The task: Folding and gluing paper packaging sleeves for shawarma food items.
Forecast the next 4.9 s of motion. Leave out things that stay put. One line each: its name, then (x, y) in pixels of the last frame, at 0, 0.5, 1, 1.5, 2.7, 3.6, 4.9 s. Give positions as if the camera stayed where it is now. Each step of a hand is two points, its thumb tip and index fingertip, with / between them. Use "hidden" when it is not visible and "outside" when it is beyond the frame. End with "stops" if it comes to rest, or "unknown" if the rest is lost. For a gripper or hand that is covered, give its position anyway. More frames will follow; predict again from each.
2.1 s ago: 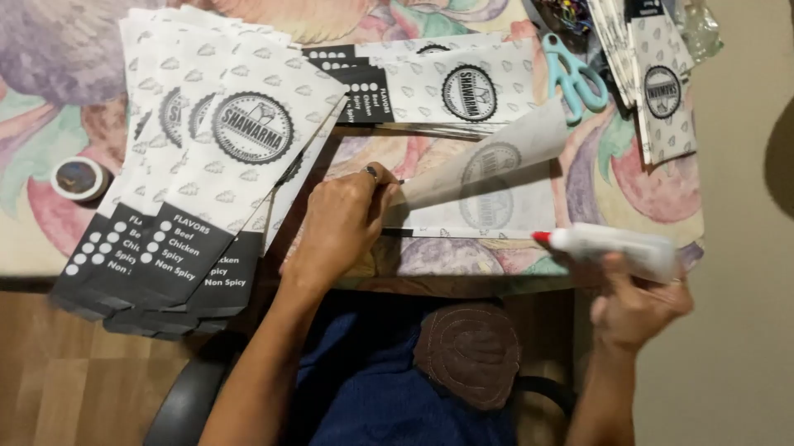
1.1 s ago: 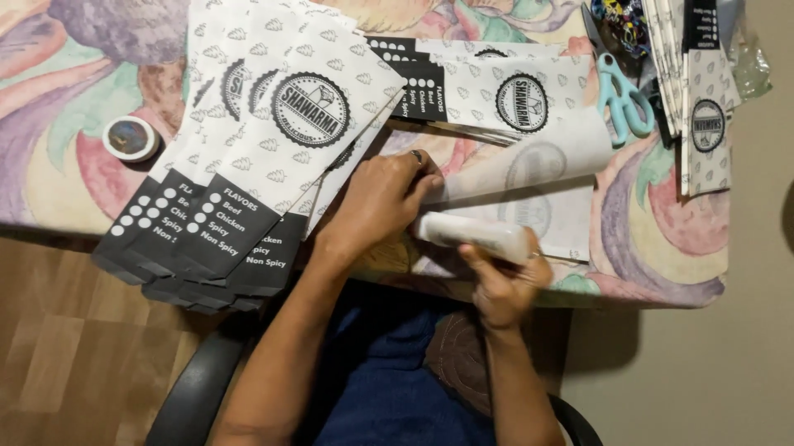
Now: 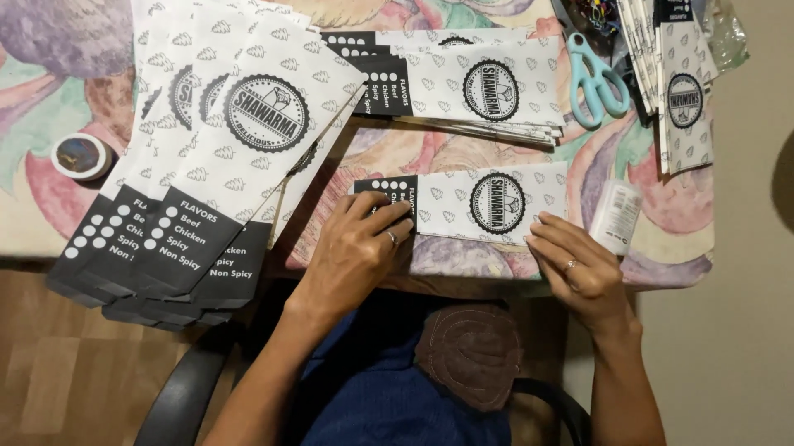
shawarma paper sleeve: (469, 204) (470, 205) (470, 205) (469, 205) (465, 202) (470, 202) (457, 88)
shawarma paper sleeve: (242, 155) (242, 155) (242, 155) (242, 155) (242, 155) (242, 155) (471, 216)
left hand: (400, 228)/(409, 231) (404, 225)/(410, 229) (406, 225)/(410, 230) (430, 267)/(436, 233) (451, 220)/(445, 199) (415, 226)/(369, 167) (409, 235)/(417, 218)
right hand: (528, 243)/(524, 242) (531, 245)/(529, 245) (532, 251)/(527, 244) (508, 279)/(517, 243) (483, 238)/(516, 166) (563, 278)/(580, 254) (543, 246)/(545, 231)

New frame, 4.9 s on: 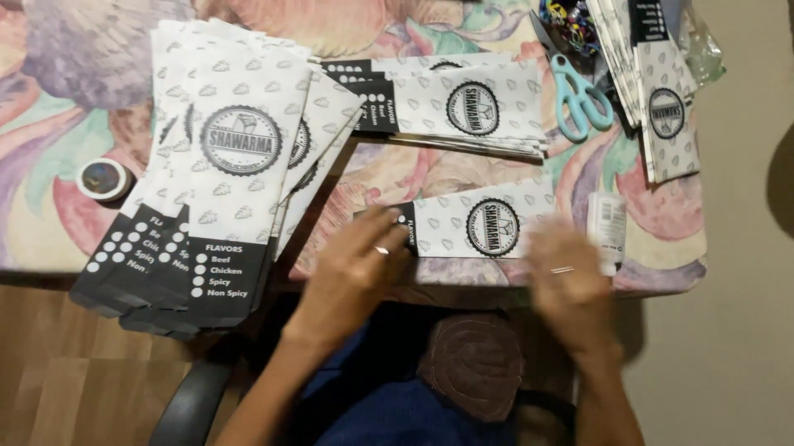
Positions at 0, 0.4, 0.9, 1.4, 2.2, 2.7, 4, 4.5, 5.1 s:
white glue bottle with red tip: (607, 229) (601, 249) (608, 267) (602, 269) (520, 260) (432, 254) (618, 234) stops
shawarma paper sleeve: (462, 227) (463, 226) (475, 218) (475, 215) (471, 209) (473, 209) (466, 226) (451, 264) (458, 160)
left hand: (402, 246)/(408, 230) (410, 250)/(421, 239) (408, 214)/(401, 213) (408, 211)/(400, 214) (404, 204)/(397, 204) (404, 198)/(401, 199) (393, 243)/(402, 235) (433, 285)/(437, 279) (175, 212)/(147, 197)
right hand: (533, 254)/(533, 239) (613, 264)/(619, 246) (609, 271)/(638, 269) (602, 271)/(634, 274) (517, 268)/(549, 259) (419, 260)/(445, 247) (510, 296)/(553, 244) (558, 187)/(566, 189) (506, 192)/(480, 168)

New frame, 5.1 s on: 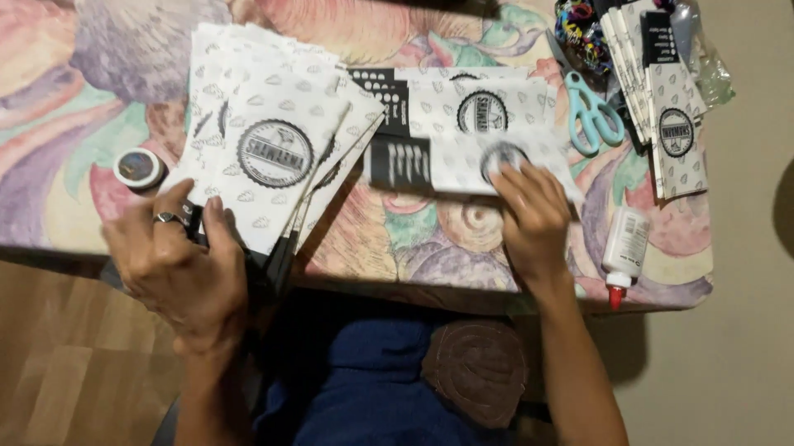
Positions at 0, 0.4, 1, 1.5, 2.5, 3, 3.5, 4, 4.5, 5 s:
white glue bottle with red tip: (627, 248) (625, 241) (677, 289) (648, 284) (508, 267) (487, 259) (549, 296) (630, 264) stops
shawarma paper sleeve: (474, 166) (458, 113) (458, 113) (458, 113) (458, 113) (458, 113) (458, 113) (458, 113) hidden hidden
shawarma paper sleeve: (263, 180) (479, 231) (486, 230) (493, 224) (490, 214) (494, 217) (480, 231) (469, 244) (465, 116) (458, 121)
shawarma paper sleeve: hidden (259, 186) (259, 186) (259, 186) (259, 186) (259, 186) (259, 186) (259, 186) (315, 150) (477, 228)
left hand: (208, 199)/(185, 183) (425, 253)/(437, 228) (422, 240)/(427, 238) (422, 221)/(413, 223) (422, 210)/(418, 211) (429, 221)/(421, 221) (432, 243)/(427, 239) (443, 276)/(452, 270) (243, 211)/(228, 191) (379, 237)/(397, 219)
right hand: (519, 199)/(496, 174) (629, 253)/(650, 236) (679, 288)/(704, 296) (646, 281)/(676, 292) (501, 274)/(534, 265) (494, 274)/(522, 262) (566, 290)/(554, 266) (622, 257)/(630, 256) (493, 160)/(488, 120) (539, 261)/(536, 250)

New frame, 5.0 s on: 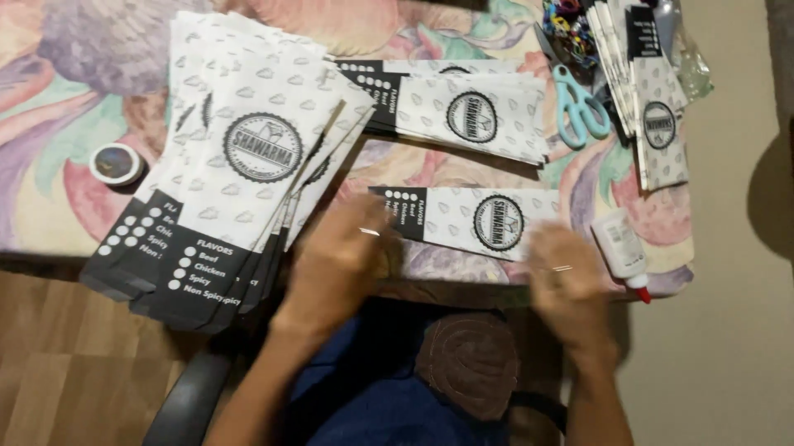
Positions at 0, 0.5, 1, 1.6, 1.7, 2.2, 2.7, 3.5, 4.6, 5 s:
white glue bottle with red tip: (619, 248) (665, 263) (582, 272) (576, 272) (589, 275) (502, 258) (451, 237) (609, 289) (619, 238) (619, 238)
shawarma paper sleeve: (469, 221) (466, 218) (481, 217) (484, 214) (483, 213) (488, 207) (487, 200) (467, 220) (468, 147) (468, 147)
shawarma paper sleeve: (246, 180) (246, 180) (246, 180) (246, 180) (246, 180) (246, 180) (246, 180) (246, 180) (466, 180) (468, 207)
left hand: (371, 230)/(390, 212) (421, 241)/(430, 230) (414, 202)/(405, 206) (422, 203)/(414, 202) (419, 205)/(412, 204) (419, 187)/(414, 191) (419, 187)/(413, 194) (437, 239)/(437, 213) (318, 189)/(309, 167) (441, 224)/(450, 213)
right hand: (530, 252)/(527, 241) (645, 263)/(669, 266) (579, 275)/(604, 276) (567, 278)/(602, 278) (575, 275)/(611, 277) (483, 260)/(520, 251) (456, 249)/(472, 243) (625, 284)/(615, 261) (515, 212)/(507, 201) (621, 243)/(663, 221)

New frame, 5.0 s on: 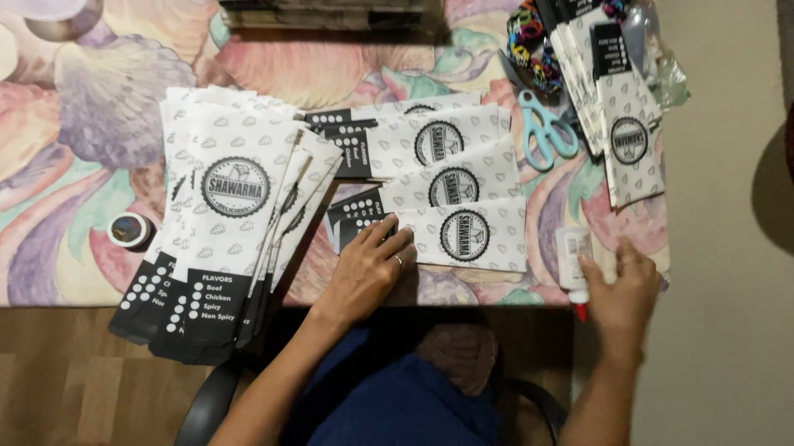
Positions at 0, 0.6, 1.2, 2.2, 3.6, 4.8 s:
white glue bottle with red tip: (574, 261) (597, 283) (557, 284) (402, 269) (510, 287) (574, 256)
shawarma paper sleeve: (437, 235) (457, 235) (454, 227) (453, 220) (441, 239) (422, 202)
shawarma paper sleeve: (228, 217) (228, 217) (228, 217) (228, 217) (228, 217) (229, 195)
left hand: (404, 259)/(412, 249) (396, 236)/(402, 235) (403, 224)/(398, 224) (404, 219)/(398, 220) (408, 312)/(412, 259) (169, 242)/(147, 226)
right hand: (584, 261)/(624, 240) (597, 284)/(623, 280) (556, 286)/(583, 288) (383, 275)/(407, 262) (518, 279)/(508, 256) (492, 226)/(510, 198)

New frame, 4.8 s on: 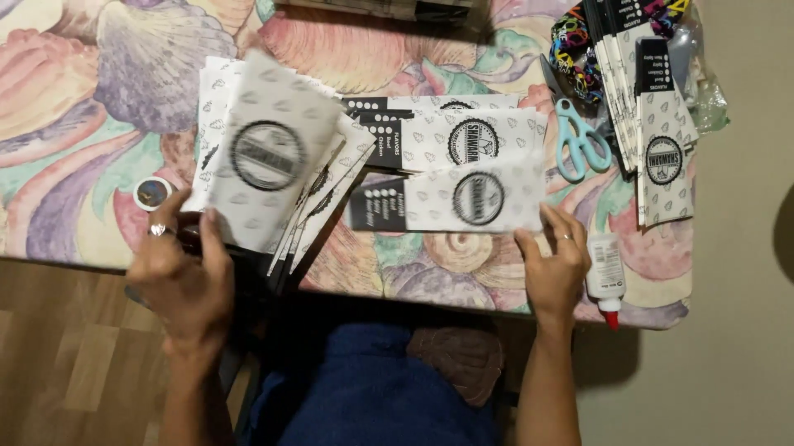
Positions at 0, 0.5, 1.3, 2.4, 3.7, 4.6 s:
white glue bottle with red tip: (604, 271) (601, 266) (647, 345) (491, 298) (517, 326) (597, 285)
shawarma paper sleeve: (449, 201) (456, 206) (467, 215) (467, 215) (467, 215) hidden
shawarma paper sleeve: (261, 171) (463, 235) (463, 252) (473, 241) (461, 255) (467, 236)
shawarma paper sleeve: hidden (248, 186) (248, 186) (248, 186) (248, 186) (304, 177)
left hand: (201, 210)/(182, 191) (419, 261)/(429, 221) (399, 251)/(405, 261) (413, 228)/(406, 226) (402, 292)/(413, 272) (247, 243)/(214, 218)
right hand: (520, 232)/(542, 206) (597, 276)/(617, 258) (648, 345)/(675, 356) (487, 302)/(516, 300) (532, 324)/(544, 298) (497, 273)/(502, 256)

